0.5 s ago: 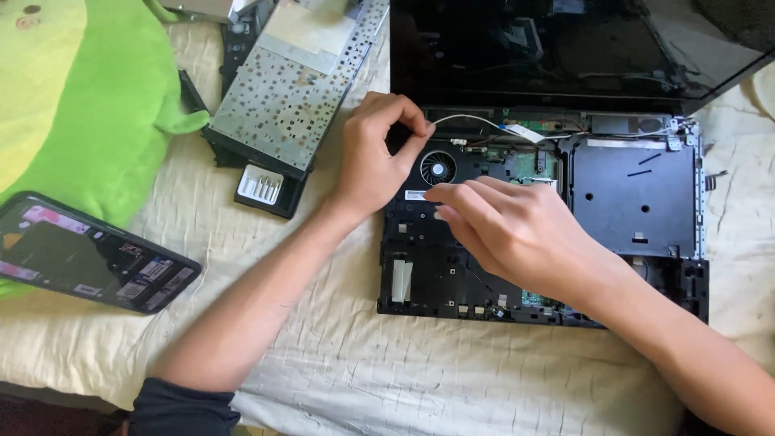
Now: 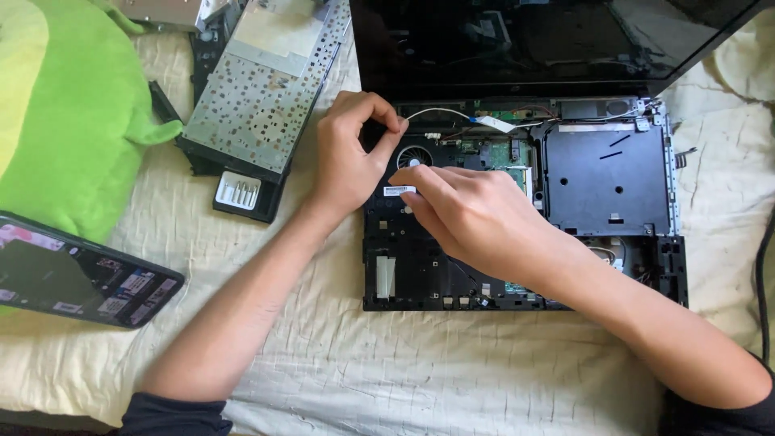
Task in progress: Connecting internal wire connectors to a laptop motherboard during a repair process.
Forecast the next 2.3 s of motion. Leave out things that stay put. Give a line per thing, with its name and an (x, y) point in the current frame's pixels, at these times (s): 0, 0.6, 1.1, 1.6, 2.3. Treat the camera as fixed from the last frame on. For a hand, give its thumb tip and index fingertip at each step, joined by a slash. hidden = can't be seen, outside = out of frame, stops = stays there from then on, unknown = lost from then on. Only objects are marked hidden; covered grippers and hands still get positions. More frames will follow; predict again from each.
right hand: (409, 197)/(401, 182) (394, 200)/(391, 189) (407, 193)/(407, 197) (403, 200)/(401, 200) (399, 203)/(398, 198)

